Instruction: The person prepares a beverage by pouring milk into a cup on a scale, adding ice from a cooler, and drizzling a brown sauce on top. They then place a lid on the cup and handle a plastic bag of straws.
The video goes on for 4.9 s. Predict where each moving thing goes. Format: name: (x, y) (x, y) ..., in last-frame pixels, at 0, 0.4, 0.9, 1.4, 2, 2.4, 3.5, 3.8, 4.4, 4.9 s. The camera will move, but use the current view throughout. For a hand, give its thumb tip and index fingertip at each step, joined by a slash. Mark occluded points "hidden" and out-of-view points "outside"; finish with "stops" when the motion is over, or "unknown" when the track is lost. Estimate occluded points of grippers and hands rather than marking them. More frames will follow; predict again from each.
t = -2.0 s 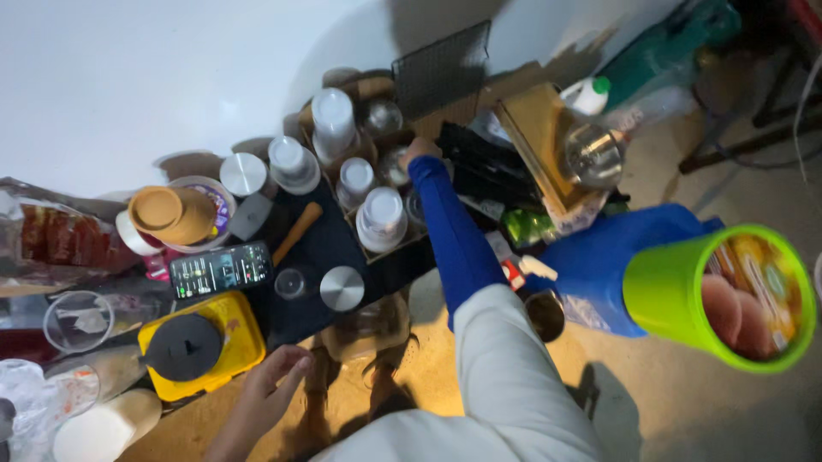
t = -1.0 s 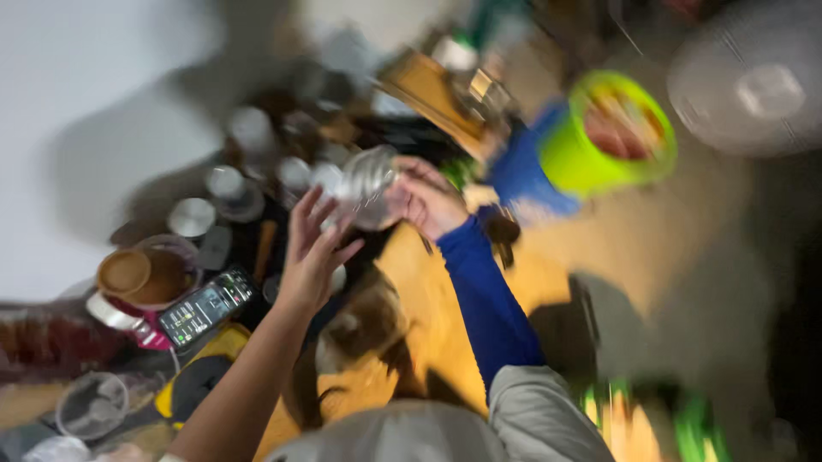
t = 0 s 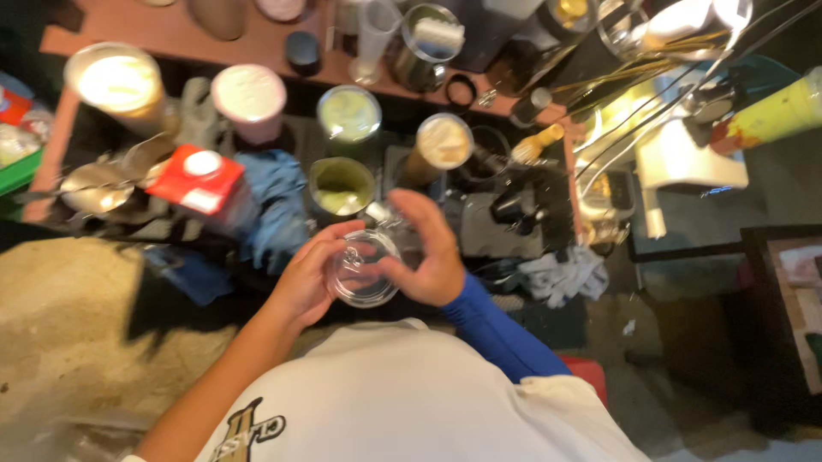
clear plastic cup lid: (366, 266) (450, 141) (447, 137) (442, 137) (441, 141) (557, 207) (677, 256) hidden hidden hidden
clear plastic cup lid: (363, 271) (389, 257) (404, 222) (401, 224) (371, 230) (402, 243) (518, 256) (460, 265) outside outside
plastic cup of iced coffee: (438, 149) (438, 149) (438, 149) (435, 146) (435, 149) (534, 215) (656, 260) hidden hidden hidden
left hand: (335, 247)/(354, 228) (403, 208)/(400, 212) (423, 181)/(417, 135) (417, 185)/(421, 131) (394, 187)/(393, 146) (433, 206)/(442, 180) (526, 212)/(518, 208) (447, 223)/(441, 218) outside outside
right hand: (379, 260)/(395, 197) (442, 160)/(458, 101) (433, 164)/(446, 104) (422, 154)/(435, 102) (430, 170)/(441, 109) (542, 235)/(566, 177) (659, 262)/(699, 238) (597, 207)/(595, 209) outside outside

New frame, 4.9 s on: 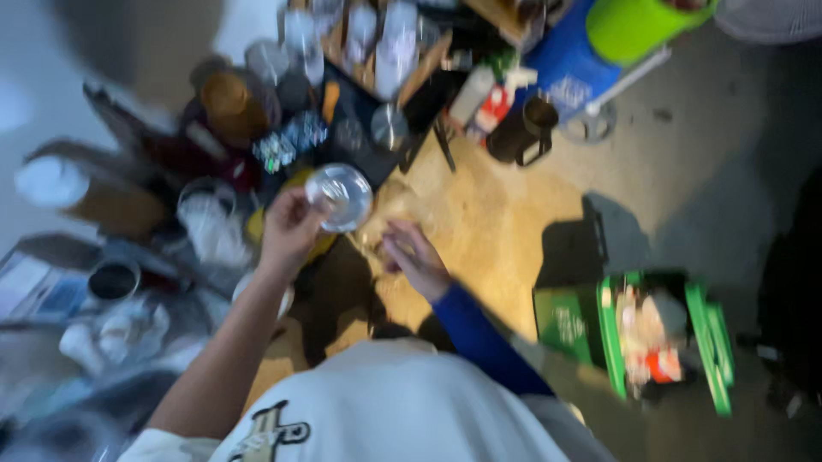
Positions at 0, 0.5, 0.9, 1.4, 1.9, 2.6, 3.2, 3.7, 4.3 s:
clear plastic cup lid: (338, 198) outside hidden hidden hidden hidden hidden hidden hidden
left hand: (327, 210)/(320, 197) outside outside (514, 216)/(516, 209) (480, 434)/(490, 428) outside outside outside outside
right hand: (394, 249)/(393, 232) (478, 263)/(475, 261) (472, 265)/(470, 261) (507, 366)/(507, 359) outside outside outside outside outside

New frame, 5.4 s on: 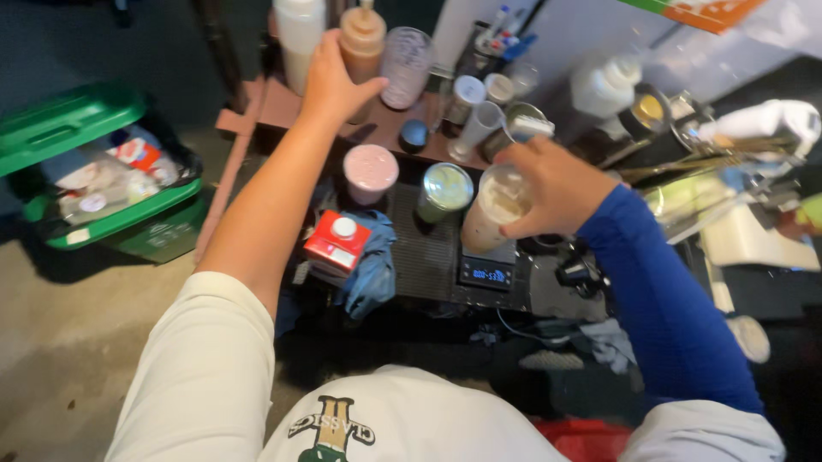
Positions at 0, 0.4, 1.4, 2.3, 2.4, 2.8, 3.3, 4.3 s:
plastic cup of iced milky drink: (497, 207) (517, 224) (525, 220) (525, 220) (525, 220) (525, 220) (525, 220) (518, 226)
brown sauce squeeze bottle: (361, 54) (358, 67) (479, 276) (618, 178) (624, 172) (646, 169) (625, 160) (576, 181)
left hand: (379, 78)/(335, 25) (379, 72)/(340, 37) (484, 297)/(482, 257) (527, 262)/(517, 217) (548, 228)/(536, 184) (587, 132)/(593, 97) (535, 171)/(536, 135) (533, 247)/(506, 202)
right hand: (504, 230)/(494, 162) (520, 245)/(524, 195) (507, 258)/(505, 252) (580, 200)/(612, 167) (577, 198)/(603, 166) (600, 194)/(621, 161) (572, 197)/(590, 166) (545, 198)/(567, 174)

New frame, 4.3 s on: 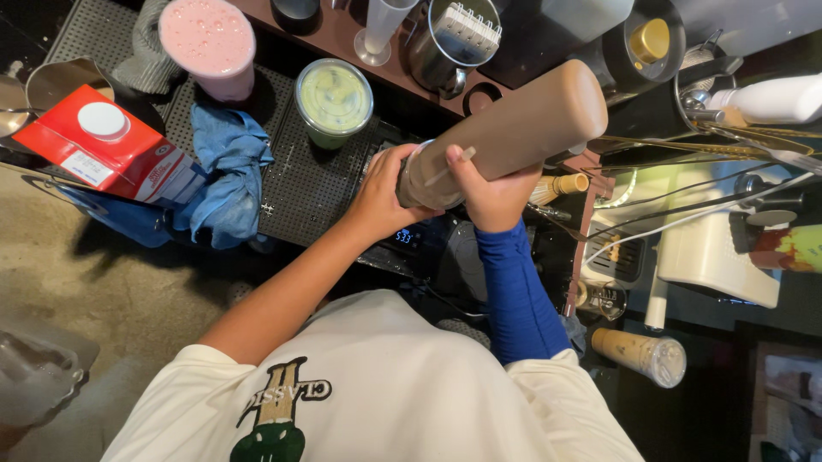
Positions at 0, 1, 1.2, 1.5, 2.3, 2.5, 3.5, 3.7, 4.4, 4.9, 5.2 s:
brown sauce squeeze bottle: (503, 135) (516, 95) (507, 96) (499, 121) (543, 90) (527, 76) (550, 110) (555, 89) (598, 164) (227, 150) outside
left hand: (439, 214)/(415, 146) (435, 216)/(418, 149) (437, 217)/(417, 148) (437, 216)/(417, 149) (436, 216)/(418, 150) (437, 216)/(416, 148) (436, 215)/(418, 149) (437, 216)/(417, 148) (428, 231)/(406, 132) (237, 147)/(188, 42) outside
right hand: (452, 150)/(493, 122) (460, 125)/(485, 97) (450, 125)/(479, 92) (447, 146)/(483, 112) (486, 120)/(536, 88) (470, 109)/(519, 75) (489, 141)/(532, 106) (484, 121)/(531, 95) (578, 162)/(583, 131) (364, 75)/(214, 94) (387, 268)/(326, 243)

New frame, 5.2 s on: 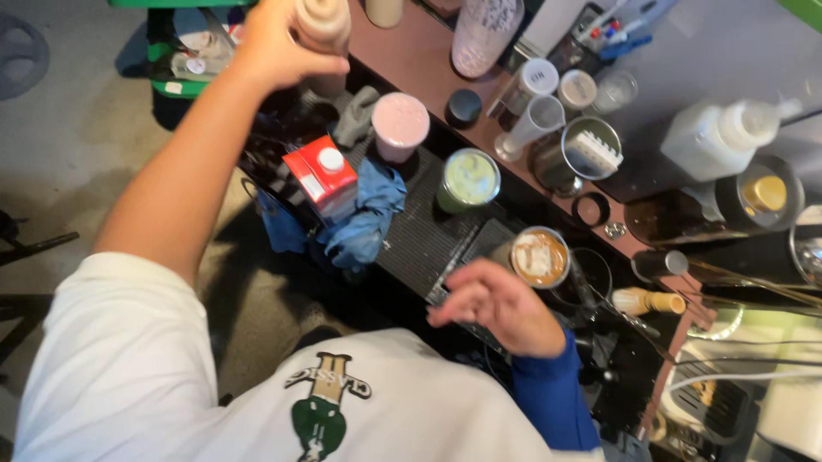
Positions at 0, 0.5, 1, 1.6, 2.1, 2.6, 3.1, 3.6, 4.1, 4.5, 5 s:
brown sauce squeeze bottle: (322, 32) (316, 67) hidden hidden (303, 58) stops
white plastic measuring jug: hidden outside outside outside (163, 352) (491, 342) (597, 257) (588, 243) (577, 240) (591, 236) (592, 232)
white plastic jug lid: hidden outside outside outside (160, 344) (428, 332) (436, 284) (426, 279) stops
left hand: (345, 68)/(324, 20) (334, 101)/(297, 50) (255, 343)/(236, 328) outside (225, 412)/(207, 392) (435, 377)/(449, 277) (430, 313)/(443, 254) (422, 309)/(434, 250) stops
right hand: (503, 306)/(452, 277) (379, 261)/(382, 239) (363, 237)/(357, 219) outside (217, 349)/(221, 346) (547, 346)/(540, 352) (606, 237)/(634, 253) (581, 226)/(608, 234) (572, 226)/(596, 232) (567, 228)/(588, 234) (559, 240)/(575, 249)

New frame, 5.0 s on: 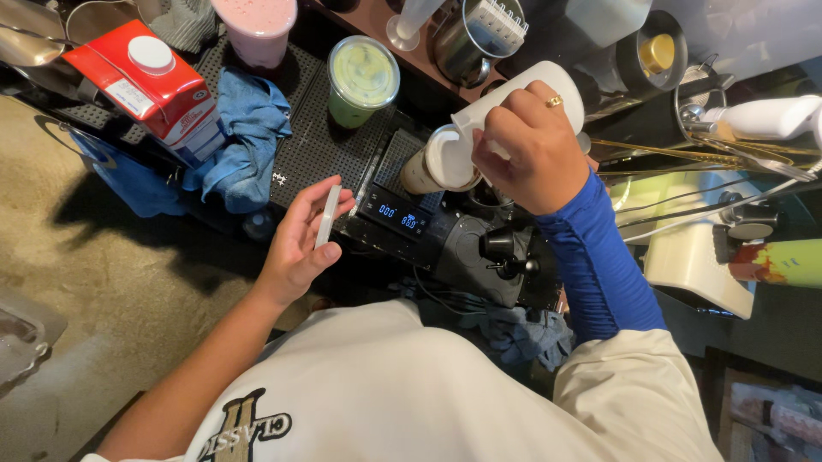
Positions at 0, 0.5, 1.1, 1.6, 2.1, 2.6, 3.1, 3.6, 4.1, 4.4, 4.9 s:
white plastic measuring jug: (516, 115) (524, 113) (523, 120) (520, 157) (497, 217) (403, 260) (106, 338) outside outside outside hidden
white plastic jug lid: (327, 216) (328, 217) (328, 222) (335, 228) (366, 236) (345, 243) (73, 350) outside outside outside hidden
left hand: (333, 250)/(335, 181) (335, 249)/(337, 181) (336, 253)/(338, 187) (339, 257)/(341, 191) (358, 262)/(365, 201) (327, 261)/(352, 178) (197, 326)/(104, 271) outside outside outside (171, 133)/(78, 85)
right hand: (478, 137)/(498, 143) (493, 134)/(512, 145) (493, 135)/(516, 147) (557, 139)/(574, 152) (538, 225)/(537, 241) (455, 257)/(466, 268) (182, 252)/(197, 250) outside outside outside (305, 255)/(295, 234)

